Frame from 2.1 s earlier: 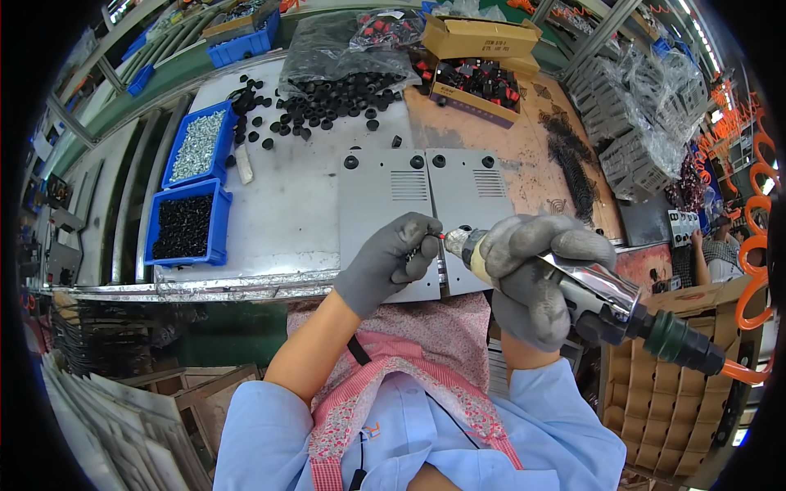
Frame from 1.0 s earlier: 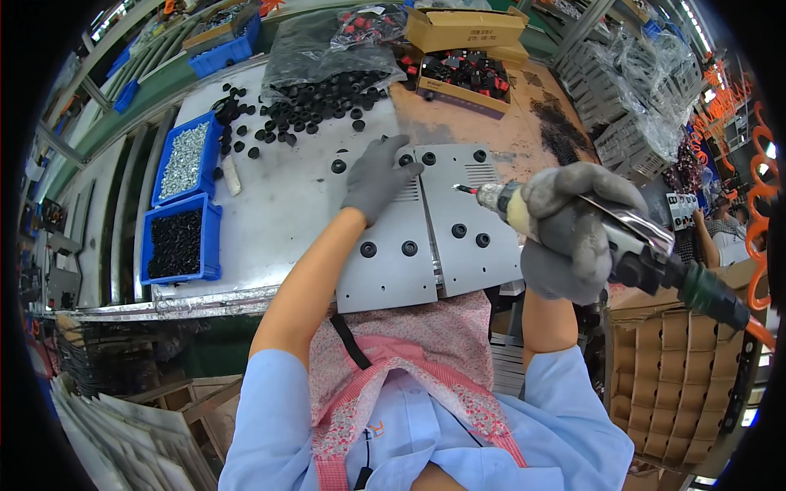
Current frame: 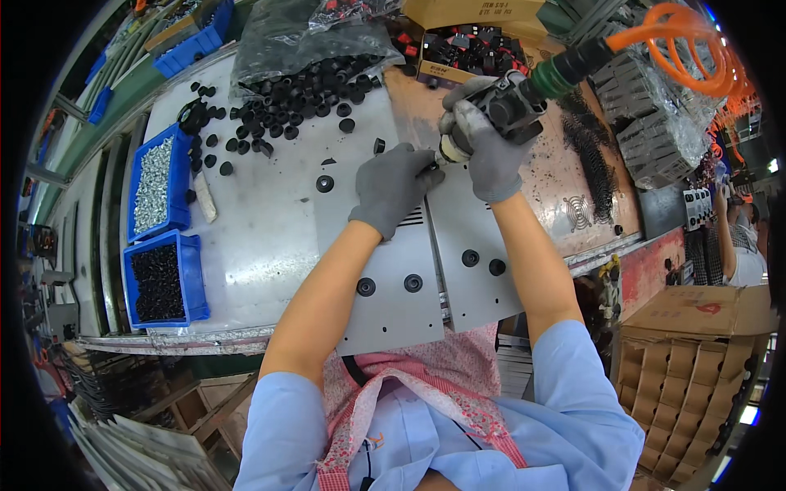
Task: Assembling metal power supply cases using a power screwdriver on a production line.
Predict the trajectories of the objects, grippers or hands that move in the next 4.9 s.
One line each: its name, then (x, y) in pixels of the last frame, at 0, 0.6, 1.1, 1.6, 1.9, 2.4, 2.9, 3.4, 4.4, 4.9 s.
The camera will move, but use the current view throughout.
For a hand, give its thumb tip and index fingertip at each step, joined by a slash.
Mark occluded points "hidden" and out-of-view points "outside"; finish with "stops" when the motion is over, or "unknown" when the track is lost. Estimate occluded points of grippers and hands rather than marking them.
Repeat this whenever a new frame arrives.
pneumatic screwdriver: (510, 104) (561, 182) (623, 420) (616, 429) (621, 425) (671, 321) (586, 141) (576, 124) (618, 424) (606, 441)
handful of silver screws: hidden hidden (410, 243) (431, 318) hidden hidden hidden hidden (457, 326) hidden
left hand: (436, 177)/(431, 162) (433, 170)/(429, 153) (398, 219)/(426, 209) (439, 277)/(459, 295) (458, 271)/(466, 290) (500, 166)/(489, 150) (500, 171)/(492, 162) (504, 171)/(493, 165) (470, 298)/(482, 294) (465, 302)/(479, 330)
right hand: (457, 107)/(464, 90) (488, 162)/(493, 143) (593, 426)/(640, 380) (581, 446)/(630, 384) (589, 442)/(637, 390) (657, 307)/(681, 252) (551, 122)/(558, 113) (536, 113)/(547, 104) (598, 446)/(635, 388) (586, 465)/(619, 409)

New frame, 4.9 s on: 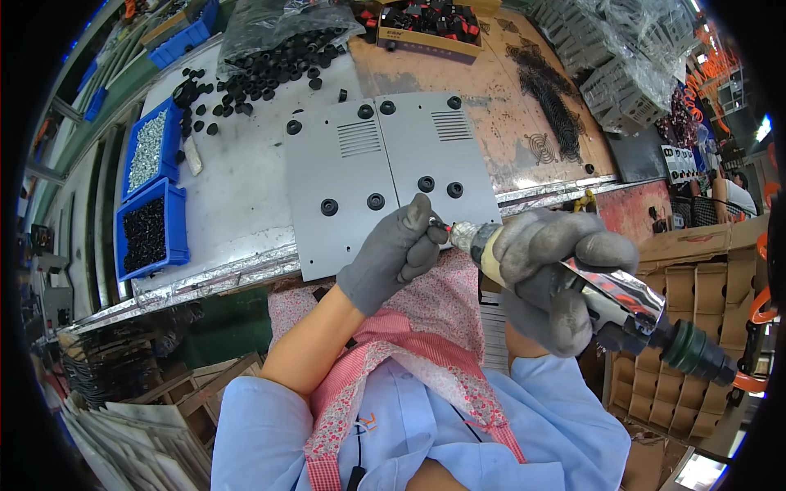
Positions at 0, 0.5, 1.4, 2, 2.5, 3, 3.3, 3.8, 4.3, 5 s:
pneumatic screwdriver: (592, 295) (638, 281) (598, 227) (618, 227) (610, 265) (608, 269) (605, 277) (600, 285) (621, 270) (523, 234)
handful of silver screws: hidden hidden hidden hidden (421, 225) (413, 246) hidden hidden hidden hidden
black rubber foot: (454, 189) (457, 188) (503, 217) (504, 216) (507, 213) (507, 213) (507, 213) (507, 213) hidden hidden
black rubber foot: (426, 184) (426, 184) (426, 184) (426, 184) (426, 184) (426, 184) (426, 184) (426, 184) (433, 179) (423, 239)
left hand: (416, 198)/(439, 238) (456, 196)/(453, 176) (496, 236)/(491, 221) (498, 223)/(494, 206) (419, 193)/(444, 203) (424, 206)/(439, 216) (420, 210)/(439, 233) (429, 214)/(437, 232) (433, 187)/(421, 179) (425, 251)/(421, 233)
right hand: (576, 336)/(593, 247) (638, 287)/(669, 234) (558, 211)/(564, 178) (592, 204)/(590, 178) (593, 285)/(608, 213) (589, 272)/(609, 202) (588, 288)/(615, 218) (578, 319)/(609, 231) (608, 274)/(641, 212) (459, 233)/(472, 194)

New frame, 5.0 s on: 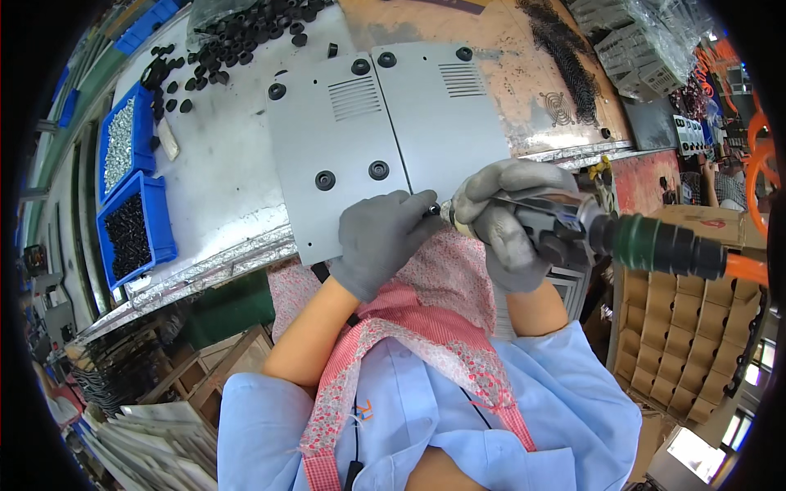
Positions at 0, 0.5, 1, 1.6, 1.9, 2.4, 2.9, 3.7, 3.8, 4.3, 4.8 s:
pneumatic screwdriver: (559, 225) (588, 244) (625, 309) (615, 323) (613, 330) (611, 329) (635, 311) (535, 250) (532, 244) (503, 213) (617, 334)
black rubber foot: (378, 171) (378, 171) (378, 171) (378, 171) (378, 171) (378, 171) (378, 171) (406, 222) (406, 221) (407, 215) hidden
left hand: (434, 224)/(429, 204) (434, 216)/(430, 192) (374, 169)/(414, 168) (384, 194)/(411, 204) (387, 186)/(407, 194) (393, 185)/(415, 203) (389, 176)/(369, 152) (412, 232)/(402, 215) (411, 232)/(403, 214) (411, 224)/(405, 203) (353, 165)/(395, 162)
right hand: (485, 220)/(499, 172) (524, 229)/(533, 154) (598, 347)/(639, 228) (572, 346)/(612, 248) (581, 368)/(620, 258) (566, 347)/(613, 255) (619, 311)/(687, 242) (455, 248)/(473, 191) (448, 247)/(463, 194) (418, 220)/(414, 183) (581, 372)/(648, 261)

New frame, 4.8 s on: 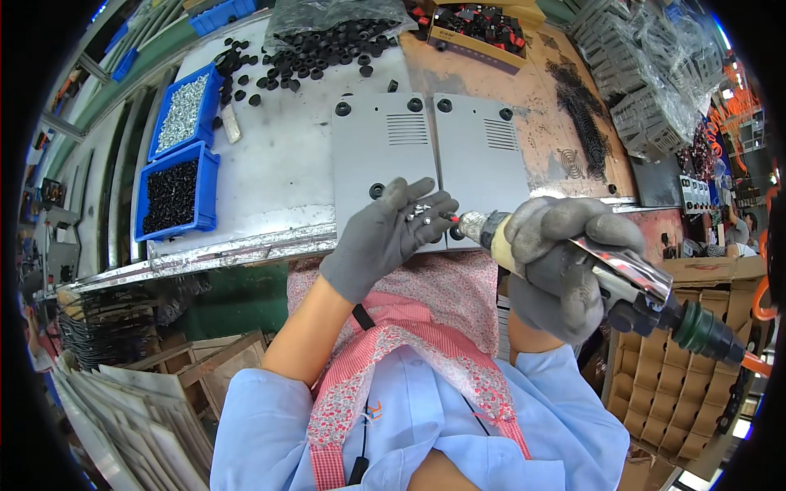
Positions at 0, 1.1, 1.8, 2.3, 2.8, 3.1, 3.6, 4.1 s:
pneumatic screwdriver: (604, 277) (592, 273) (585, 283) (588, 286) (563, 273) (500, 261) (413, 227) (410, 227)
black rubber foot: (377, 190) (377, 190) (377, 190) (377, 190) (369, 187) (350, 241) (356, 247) hidden
left hand: (404, 179)/(434, 186) (422, 202)/(435, 207) (426, 201)/(433, 206) (416, 192)/(435, 188) (382, 199)/(368, 176) (364, 248)/(352, 230) stops
right hand: (582, 314)/(618, 224) (560, 297)/(588, 213) (549, 308)/(584, 228) (566, 316)/(603, 238) (553, 277)/(579, 206) (468, 279)/(473, 204) (355, 244)/(359, 195) (343, 241)/(326, 217)

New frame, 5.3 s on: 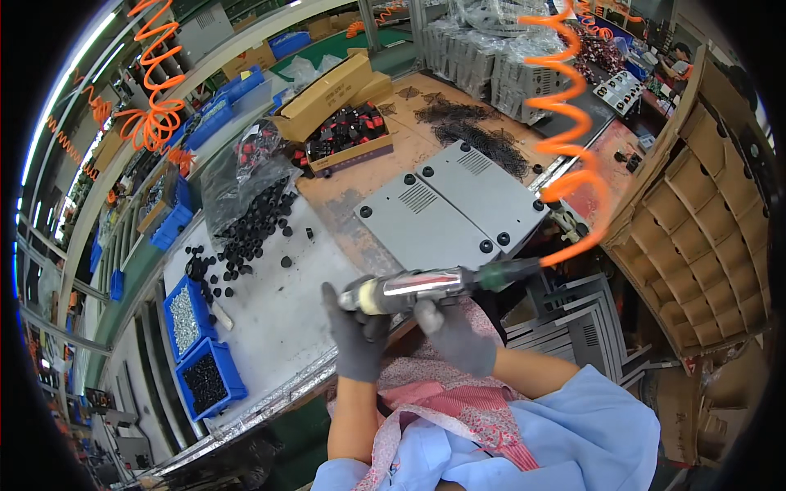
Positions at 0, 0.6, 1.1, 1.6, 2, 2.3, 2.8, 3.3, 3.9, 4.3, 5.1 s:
pneumatic screwdriver: (424, 287) (422, 325) (436, 338) (433, 342) (468, 344) (513, 326) (533, 314) (531, 304) (537, 297) (532, 316) (499, 356)
handful of silver screws: hidden (330, 307) (360, 305) (364, 312) (421, 314) (455, 314) hidden hidden hidden hidden hidden
left hand: (321, 284)/(371, 285) (294, 290)/(319, 273) (347, 302)/(360, 289) (348, 297)/(362, 287) (399, 287)/(409, 277) (459, 295)/(468, 287) (449, 322)/(460, 312) (449, 311)/(462, 315) (447, 308)/(461, 316) (428, 301)/(445, 310) (436, 298)/(451, 309)
right hand: (408, 310)/(404, 290) (426, 355)/(423, 301) (438, 365)/(438, 316) (437, 372)/(435, 326) (467, 375)/(470, 327) (504, 351)/(521, 316) (523, 329)/(536, 303) (528, 327)/(542, 293) (535, 314)/(546, 280) (526, 335)/(539, 299) (499, 382)/(503, 338)

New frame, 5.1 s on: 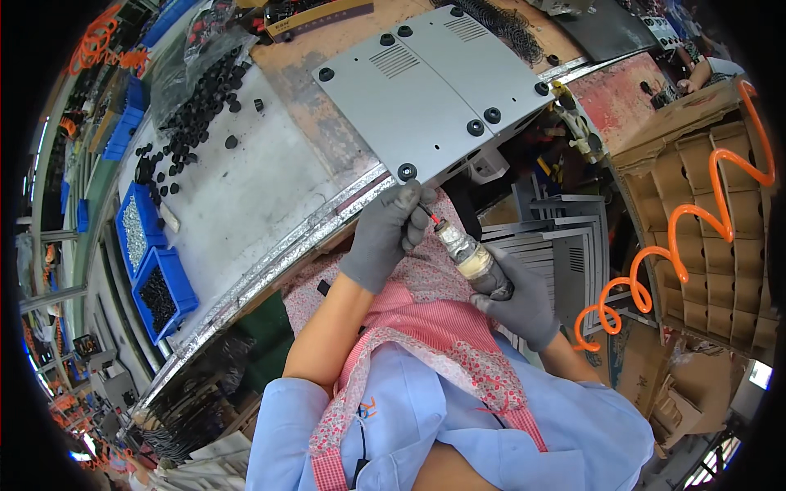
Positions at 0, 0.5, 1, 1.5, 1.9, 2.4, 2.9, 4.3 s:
pneumatic screwdriver: (479, 268) (467, 273) (467, 266) (463, 261) (469, 258) (489, 241) (483, 230) (556, 182)
left hand: (411, 183)/(428, 199) (399, 195)/(433, 200) (398, 189)/(433, 195) (398, 186)/(434, 191) (397, 185)/(421, 195) (396, 186)/(431, 189) (396, 187)/(429, 191) (410, 225)/(426, 207)
right hand: (475, 299)/(487, 246) (464, 302)/(470, 263) (463, 296)/(472, 254) (456, 289)/(472, 245) (463, 285)/(479, 240) (484, 266)/(501, 225) (475, 249)/(495, 206) (548, 193)/(567, 164)

